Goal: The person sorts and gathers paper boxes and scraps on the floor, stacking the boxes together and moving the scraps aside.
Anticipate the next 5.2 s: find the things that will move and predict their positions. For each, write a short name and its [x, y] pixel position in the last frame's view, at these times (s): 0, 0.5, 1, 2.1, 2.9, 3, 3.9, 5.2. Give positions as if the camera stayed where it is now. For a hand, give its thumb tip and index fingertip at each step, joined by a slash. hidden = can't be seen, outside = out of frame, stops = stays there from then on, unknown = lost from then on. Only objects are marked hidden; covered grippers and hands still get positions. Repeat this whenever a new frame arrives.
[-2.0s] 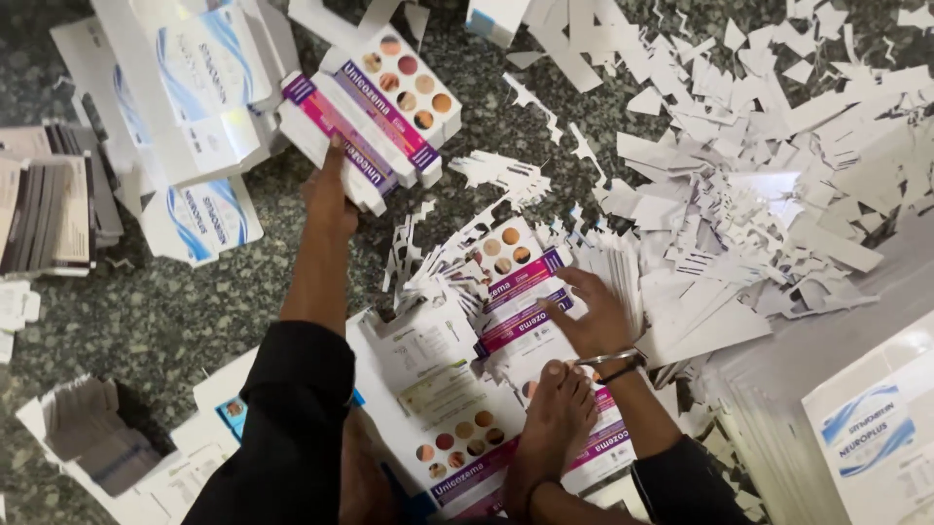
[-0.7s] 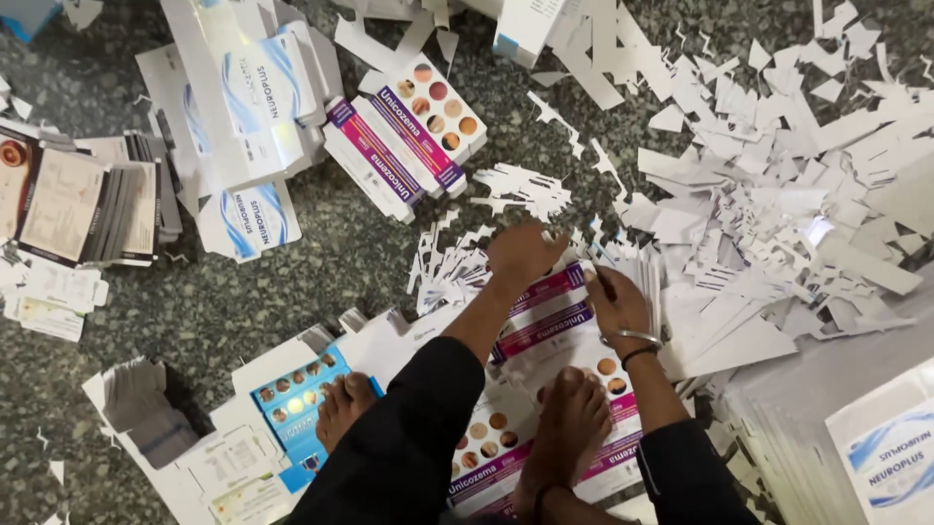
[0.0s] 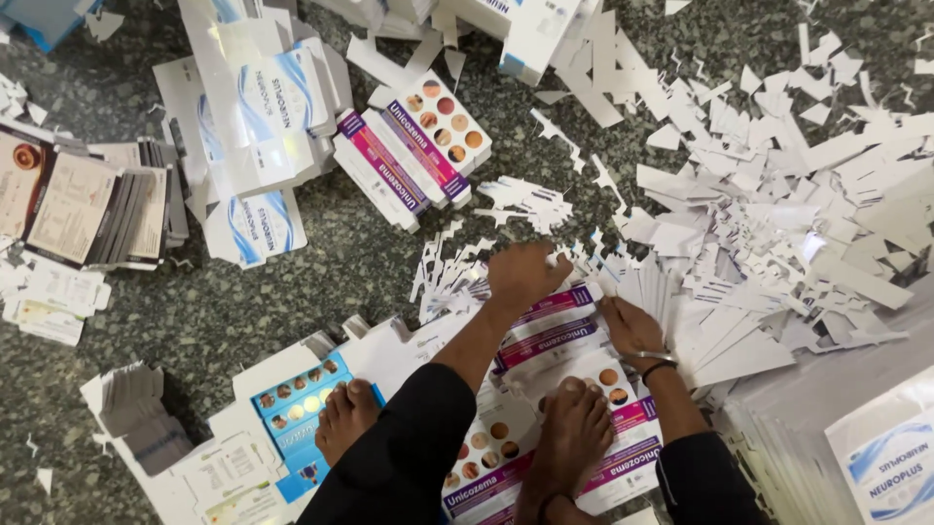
stack of pink Unicozema flat boxes: [546, 315] [543, 318] [551, 332] [548, 340] [536, 349] [524, 305] [556, 312] [651, 308]
left hand: [566, 259]/[548, 260] [561, 261]/[545, 264] [562, 274]/[540, 281] [576, 286]/[551, 289] [535, 295]/[517, 313] [512, 274]/[493, 293] [538, 331]/[514, 302] [578, 337]/[566, 291]
right hand: [603, 298]/[604, 307] [597, 304]/[600, 305] [624, 294]/[629, 299] [594, 295]/[596, 306] [578, 300]/[583, 317] [564, 268]/[575, 292] [664, 279]/[645, 296] [759, 295]/[741, 294]

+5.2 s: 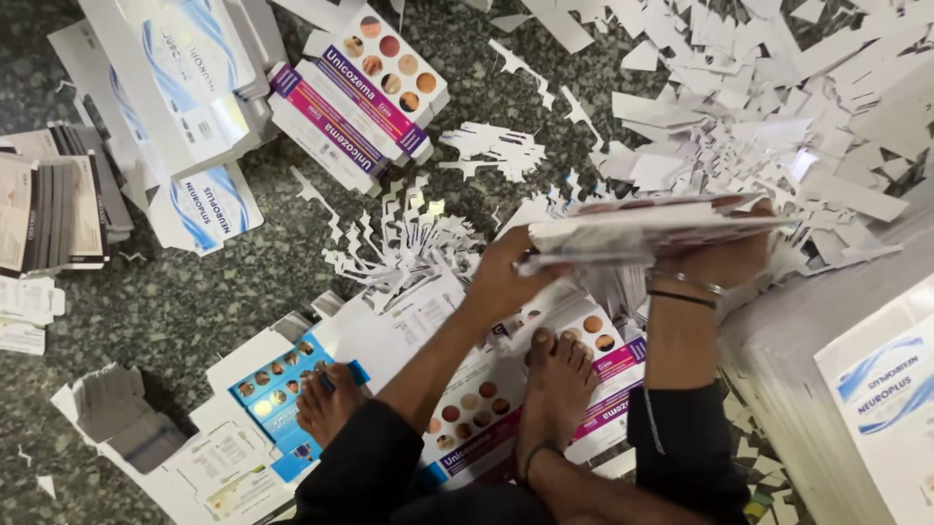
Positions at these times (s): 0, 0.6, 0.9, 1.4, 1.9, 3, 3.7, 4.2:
stack of pink Unicozema flat boxes: [642, 233] [559, 217] [566, 196] [550, 209] [537, 200] [528, 167] [540, 169] [344, 111]
left hand: [567, 273]/[551, 226] [505, 222]/[498, 196] [505, 252]/[484, 160] [543, 224]/[514, 142] [503, 211]/[472, 141] [480, 179]/[466, 136] [476, 191]/[475, 176] [306, 136]/[321, 135]
right hand: [757, 206]/[738, 207] [667, 204]/[657, 204] [637, 210]/[647, 193] [596, 206]/[593, 204] [608, 201]/[586, 197] [531, 193]/[574, 104] [580, 170]/[602, 158] [522, 277]/[530, 251]

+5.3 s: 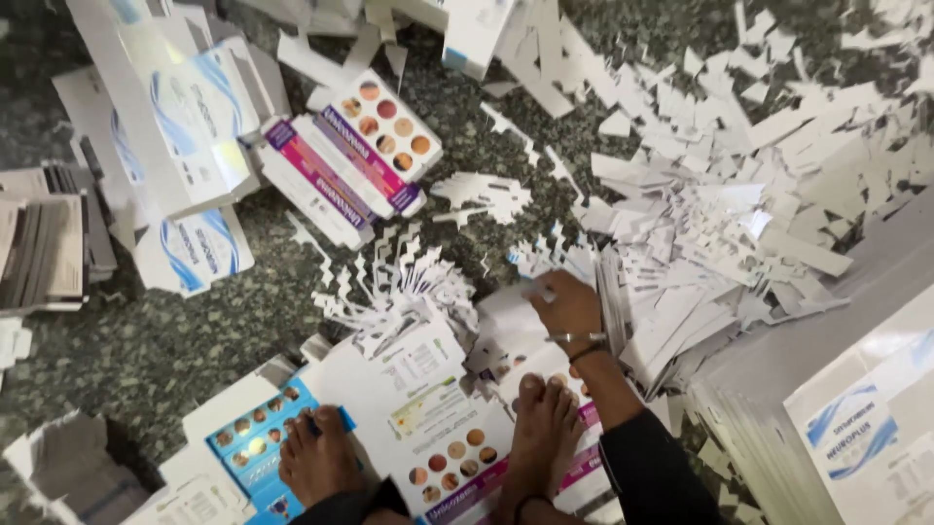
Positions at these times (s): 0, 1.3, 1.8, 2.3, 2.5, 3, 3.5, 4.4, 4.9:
stack of pink Unicozema flat boxes: [514, 315] [587, 291] [586, 246] [360, 177] [336, 171] [356, 151] [364, 172] stops
left hand: [333, 427]/[314, 409] [549, 287]/[557, 275] [510, 266]/[524, 253] [296, 195]/[268, 172] [290, 200]/[241, 184] [340, 189]/[287, 178] [455, 231]/[443, 208] [574, 407]/[589, 357] [578, 426]/[589, 374]
right hand: [525, 296]/[536, 284] [621, 287]/[625, 273] [616, 287]/[622, 272] [559, 324]/[566, 303] [588, 364]/[610, 339] [607, 385]/[621, 369] [609, 378]/[617, 369] [623, 385]/[623, 373] [629, 402]/[629, 390]

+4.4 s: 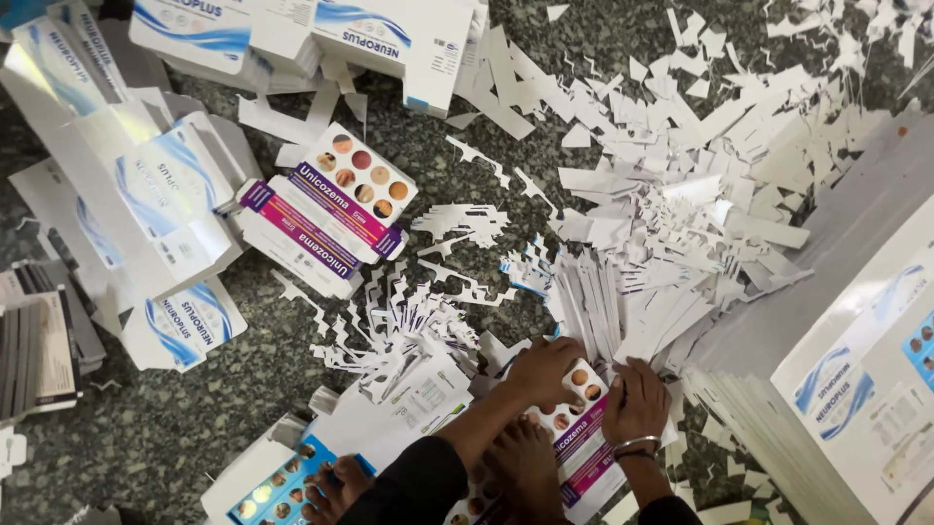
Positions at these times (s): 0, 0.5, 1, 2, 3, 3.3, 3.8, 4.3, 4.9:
thick stack of pink Unicozema flat boxes: [578, 432] [578, 432] [621, 458] [615, 452] [612, 450] [602, 444] [610, 456] [605, 448] [614, 451]
bunch of white paper edge strips: [591, 303] [591, 303] [591, 303] [591, 303] [623, 350] [643, 378] [697, 461] [896, 332] hidden
left hand: [575, 406]/[582, 355] [582, 424]/[584, 372] [581, 429]/[572, 381] [619, 403]/[613, 407] [621, 429]/[619, 427] [618, 435]/[618, 431] [616, 447]/[615, 433] [617, 445]/[611, 436] [619, 430]/[617, 425]
right hand: [618, 378]/[617, 366] [627, 393]/[625, 382] [659, 414]/[667, 403] [658, 408]/[660, 426] [631, 403]/[647, 440] [644, 418]/[653, 441] [704, 437]/[700, 454] [756, 291]/[772, 301] [674, 465]/[657, 447]

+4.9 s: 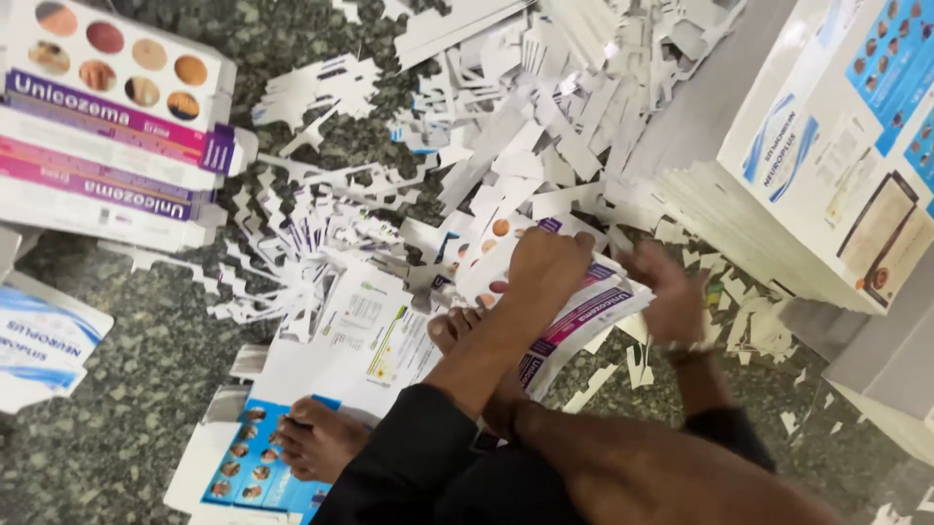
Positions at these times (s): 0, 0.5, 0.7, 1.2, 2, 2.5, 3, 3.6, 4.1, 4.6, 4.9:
thick stack of pink Unicozema flat boxes: [555, 299] [557, 314] [572, 318] [702, 328] [731, 369] [674, 255] [617, 272] [589, 266] [592, 261] [641, 242] [600, 240]
left hand: [576, 253]/[574, 249] [589, 295]/[588, 216] [574, 296]/[538, 238] [758, 329]/[700, 261] [704, 398]/[684, 333] [688, 259]/[637, 185] [579, 299]/[588, 236] [538, 279]/[550, 207] [543, 277]/[554, 222] [587, 268]/[540, 145] [519, 264]/[532, 194]
right hand: [642, 261]/[623, 250] [598, 314]/[600, 288] [602, 331]/[615, 303] [531, 357]/[533, 331] [467, 386]/[470, 334] [477, 375]/[469, 337] [487, 372]/[466, 332] [486, 363]/[471, 323] [561, 280]/[594, 251] [482, 375]/[470, 338] [625, 263]/[635, 233]

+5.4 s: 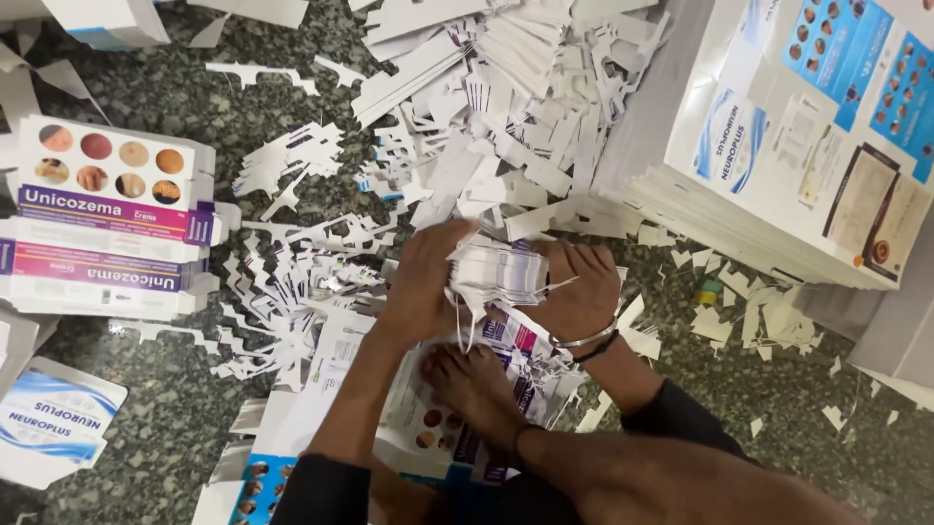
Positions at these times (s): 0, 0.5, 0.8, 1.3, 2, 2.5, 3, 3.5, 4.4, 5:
thick stack of pink Unicozema flat boxes: [505, 271] [509, 272] [497, 273] [498, 280] [531, 255] [697, 206] [561, 262] [579, 277] [555, 286] [536, 291]
bunch of thin white paper trimmings: [458, 284] [435, 258] [408, 216] [447, 216] [333, 180] hidden hidden hidden hidden hidden
white L-shaped paper scrap: hidden hidden hidden hidden hidden hidden [470, 254] [534, 313] [534, 264] [508, 250]
left hand: [481, 308]/[467, 242] [426, 250]/[429, 267] [416, 239]/[418, 233] [465, 204]/[471, 236] [346, 208]/[280, 189] [523, 312]/[517, 263] [509, 292]/[494, 236] [510, 298]/[533, 251] [549, 315]/[529, 267] [544, 326]/[533, 236]
right hand: [497, 284]/[543, 227] [506, 273]/[543, 256] [519, 280]/[534, 256] [516, 287]/[532, 257] [544, 281]/[578, 249] [701, 243]/[742, 203] [564, 291]/[603, 224] [669, 307]/[663, 217] [571, 299]/[578, 257] [569, 287]/[576, 265]

